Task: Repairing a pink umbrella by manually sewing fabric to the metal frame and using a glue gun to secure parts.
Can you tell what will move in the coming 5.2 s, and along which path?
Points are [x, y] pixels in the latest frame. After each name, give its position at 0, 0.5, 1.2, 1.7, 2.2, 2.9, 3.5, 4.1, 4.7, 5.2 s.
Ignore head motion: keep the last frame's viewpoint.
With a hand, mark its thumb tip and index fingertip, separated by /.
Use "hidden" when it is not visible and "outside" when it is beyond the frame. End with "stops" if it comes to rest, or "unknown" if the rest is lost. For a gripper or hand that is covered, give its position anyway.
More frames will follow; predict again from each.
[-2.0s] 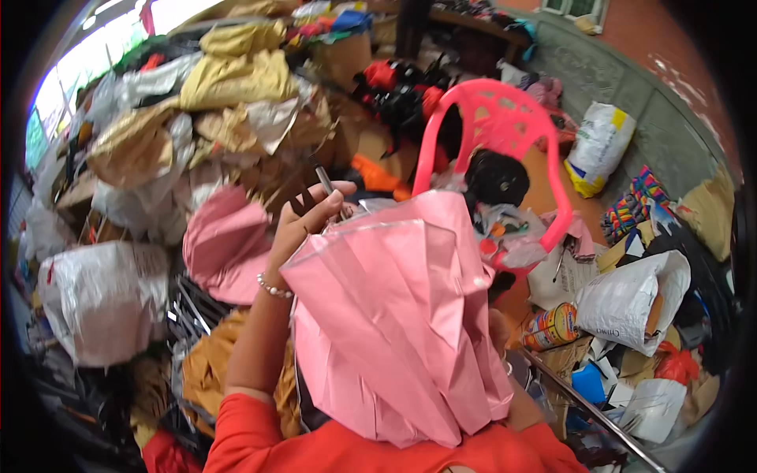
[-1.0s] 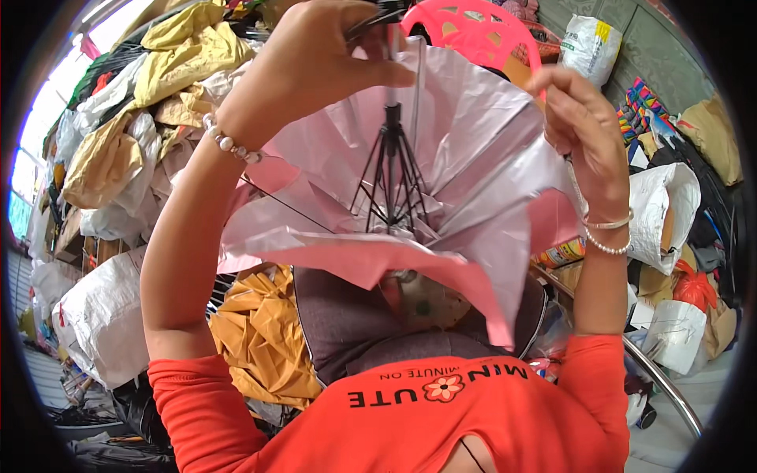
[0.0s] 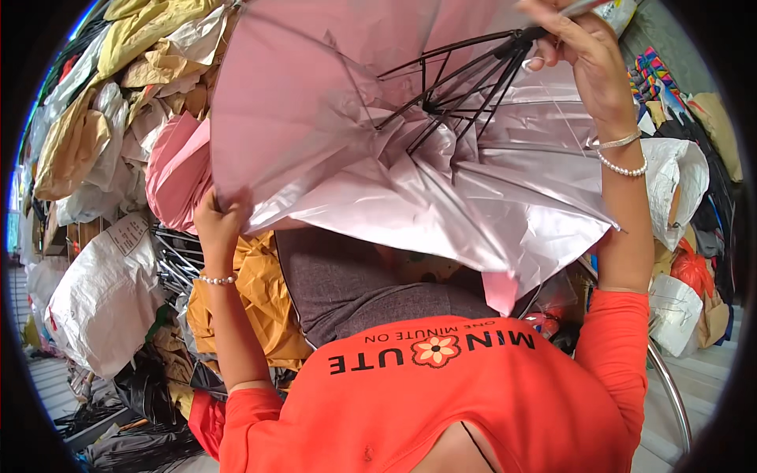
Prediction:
pink umbrella with silver lining: [414, 136] [435, 142] [446, 129] [334, 222] [330, 206] [336, 243] [258, 274] [312, 214] [297, 210] [290, 194]
brown thread snips: [214, 151] [217, 212] [283, 146] hidden hidden hidden [225, 241] [227, 205] [232, 166] [216, 181]
sewing needle with white thread: hidden hidden hidden hidden hidden hidden hidden hidden [255, 143] [238, 133]
left hand: [243, 211]/[238, 196] [238, 202]/[226, 189] [324, 146]/[320, 135] [316, 254]/[334, 238] [276, 281]/[290, 269] [320, 266]/[335, 246] [243, 258]/[240, 242] [237, 209]/[230, 188] [276, 166]/[265, 134] [269, 167]/[263, 141]
right hand: outside [536, 25]/[520, 27] [537, 9]/[515, 12] [294, 39]/[317, 76] [404, 66]/[395, 68] [422, 197]/[415, 192] [266, 244]/[248, 211] [292, 194]/[305, 195] [292, 188]/[312, 181] [367, 228]/[389, 210]

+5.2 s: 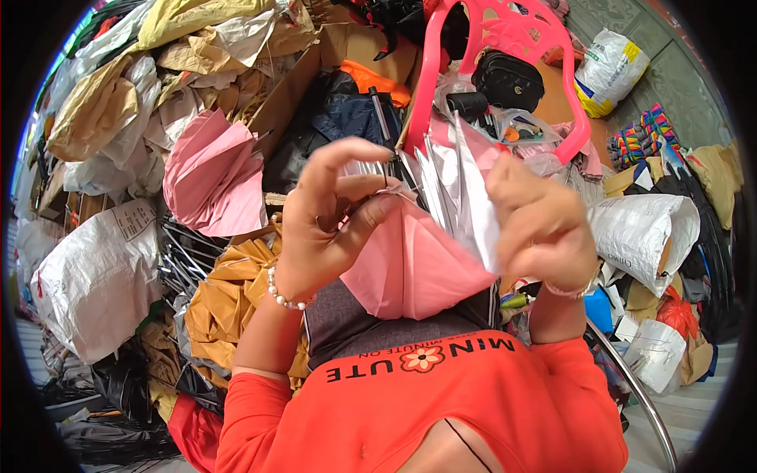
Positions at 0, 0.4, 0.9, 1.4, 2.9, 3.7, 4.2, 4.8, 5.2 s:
pink umbrella with silver lining: [416, 242] [419, 248] [421, 253] [412, 257] [420, 265] [428, 265] [434, 260] [442, 261] [444, 260]
brown thread snips: [337, 213] [326, 202] [318, 209] [306, 186] [312, 221] [329, 221] [342, 221] [345, 226] [348, 235]
sewing needle with white thread: [388, 181] [389, 186] [387, 183] [398, 161] [395, 196] [407, 195] [410, 200] [415, 210] [417, 207]
left hand: [397, 215]/[398, 192] [382, 211]/[379, 185] [371, 204]/[371, 192] [370, 170]/[370, 159] [377, 212]/[374, 192] [390, 215]/[384, 194] [401, 217]/[397, 197] [410, 222]/[409, 207] [412, 226]/[411, 212]
right hand: [510, 280]/[502, 268] [403, 240]/[397, 226] [408, 226]/[395, 212] [411, 230]/[394, 205] [432, 209]/[427, 201] [432, 209]/[425, 203] [443, 213]/[437, 207] [455, 205]/[444, 202] [465, 205]/[451, 200]

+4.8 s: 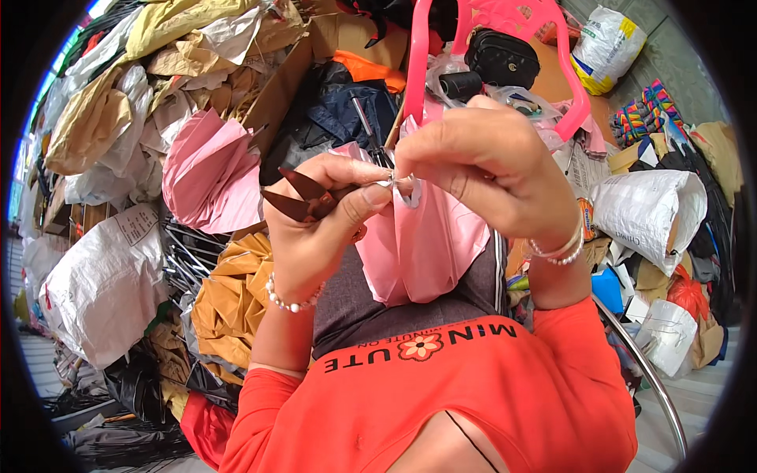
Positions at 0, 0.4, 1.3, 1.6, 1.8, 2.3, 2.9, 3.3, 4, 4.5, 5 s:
pink umbrella with silver lining: [416, 236] [417, 235] [380, 236] [308, 288] [299, 300] [331, 259] [450, 209] [417, 217] [390, 213] [385, 222] [387, 222]
brown thread snips: [311, 205] [313, 213] [292, 192] [281, 206] [273, 208] [305, 184] [335, 175] [300, 195] [295, 195] [286, 194] [284, 193]
sewing needle with white thread: [381, 182] [382, 178] [372, 164] [374, 174] [375, 182] [378, 205] [418, 103] [563, 107] [701, 107] [358, 175] [356, 172]
left hand: [379, 196]/[379, 181] [381, 199]/[379, 185] [353, 190]/[358, 166] [309, 201]/[314, 188] [310, 232]/[310, 222] [363, 197]/[365, 178] [400, 173]/[401, 162] [358, 195]/[362, 182] [365, 210]/[368, 197] [338, 192]/[343, 175] [336, 192]/[341, 174]
right hand: [426, 173]/[412, 171] [436, 173]/[419, 168] [398, 169]/[390, 138] [346, 176]/[337, 121] [337, 243]/[316, 178] [365, 207]/[342, 179] [384, 78]/[367, 67] [572, 87]/[564, 82] unknown

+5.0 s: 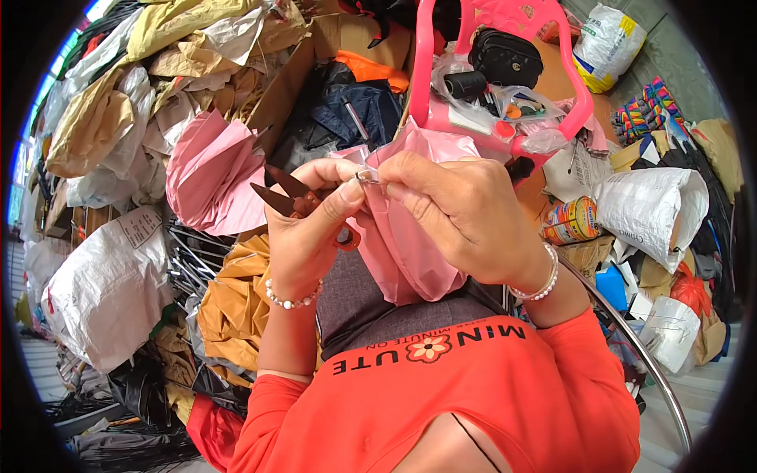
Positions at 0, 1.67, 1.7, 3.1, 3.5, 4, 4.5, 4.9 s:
pink umbrella with silver lining: [405, 231] [436, 261] [439, 239] [408, 221] [401, 222] [408, 222] [416, 224] [416, 223]
brown thread snips: [299, 202] [311, 196] [331, 197] [316, 203] [307, 206] [310, 206] [321, 208] [319, 207]
sewing needle with white thread: [373, 181] hidden hidden [383, 180] [373, 179] [377, 178] [387, 178] [388, 175]
left hand: [352, 201]/[357, 182] [378, 187]/[370, 170] [380, 188]/[372, 172] [365, 199]/[368, 186] [354, 204]/[357, 190] [360, 206]/[361, 188] [376, 210]/[371, 192] [372, 206]/[369, 191]
right hand: [405, 203]/[394, 192] [316, 154]/[290, 134] [307, 139]/[289, 117] [411, 194]/[395, 179] [406, 203]/[392, 186] [414, 202]/[395, 186] [425, 199]/[410, 192] [418, 200]/[396, 182]

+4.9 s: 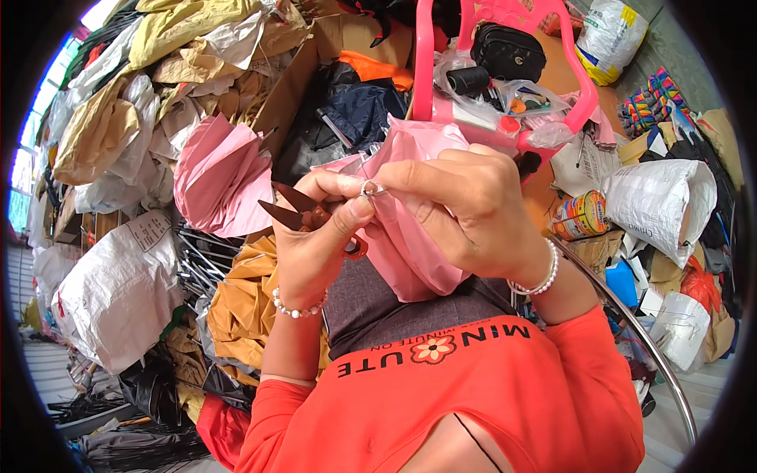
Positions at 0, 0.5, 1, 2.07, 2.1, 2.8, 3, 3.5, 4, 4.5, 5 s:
pink umbrella with silver lining: [405, 231] [408, 230] [407, 231] [404, 232] [404, 232] [406, 233] [406, 233] [405, 231] [379, 238] stops
brown thread snips: [309, 216] [310, 218] [311, 217] [307, 219] [307, 219] [308, 219] [311, 218] [311, 219] [285, 230] stops
sewing needle with white thread: [375, 183] [370, 188] [369, 184] [367, 183] [368, 183] [368, 184] [370, 187] [366, 190] [331, 199] stops
left hand: [361, 214]/[358, 199] [365, 214]/[357, 200] [362, 210]/[354, 197] [351, 210]/[348, 198] [350, 210]/[348, 199] [353, 210]/[350, 196] [356, 215]/[354, 198] [360, 213]/[354, 201] [326, 225]/[324, 209] stops
right hand: [406, 207]/[382, 190] [420, 206]/[383, 196] [414, 213]/[380, 193] [400, 203]/[376, 188] [400, 203]/[376, 188] [408, 203]/[379, 190] [416, 204]/[378, 189] [412, 205]/[373, 193] [368, 212]/[346, 202] [370, 203]/[349, 195] [366, 214]/[340, 205]

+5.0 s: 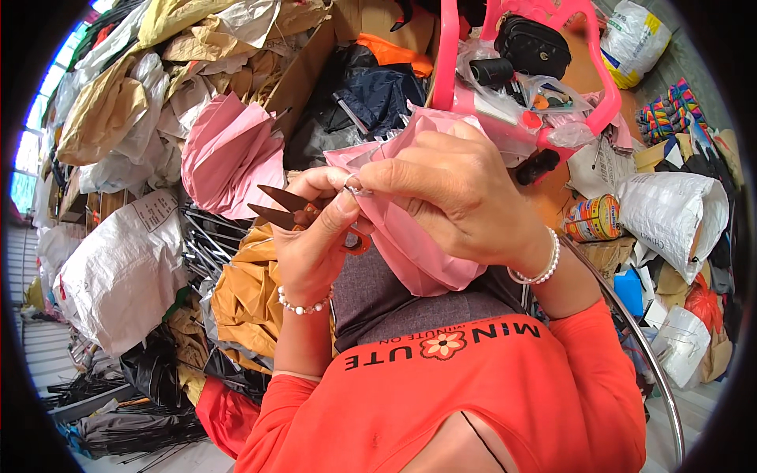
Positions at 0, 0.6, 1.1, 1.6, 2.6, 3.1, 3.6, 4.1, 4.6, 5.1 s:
pink umbrella with silver lining: [408, 231] [409, 229] [417, 228] [420, 229] [414, 235] [424, 230] [405, 250] [392, 253] [407, 245] [404, 254]
brown thread snips: [302, 214] [303, 213] [310, 212] [309, 211] [307, 212] [321, 216] [311, 216] [297, 226] [305, 215] [296, 227]
sewing needle with white thread: [357, 181] [361, 182] [367, 182] [369, 184] [370, 181] [382, 182] [348, 195] [341, 199] [353, 188] [344, 193]
left hand: [344, 210]/[344, 192] [345, 204]/[346, 186] [357, 206]/[357, 191] [352, 209]/[355, 192] [353, 205]/[352, 187] [380, 210]/[371, 190] [369, 218]/[367, 193] [354, 218]/[348, 197] [364, 208]/[360, 183] [351, 216]/[345, 190]
right hand: [393, 206]/[365, 194] [403, 206]/[367, 185] [420, 201]/[377, 184] [405, 205]/[375, 192] [411, 206]/[378, 182] [429, 198]/[392, 182] [371, 209]/[360, 190] [377, 209]/[355, 201] [387, 176]/[352, 165] [385, 211]/[368, 201]

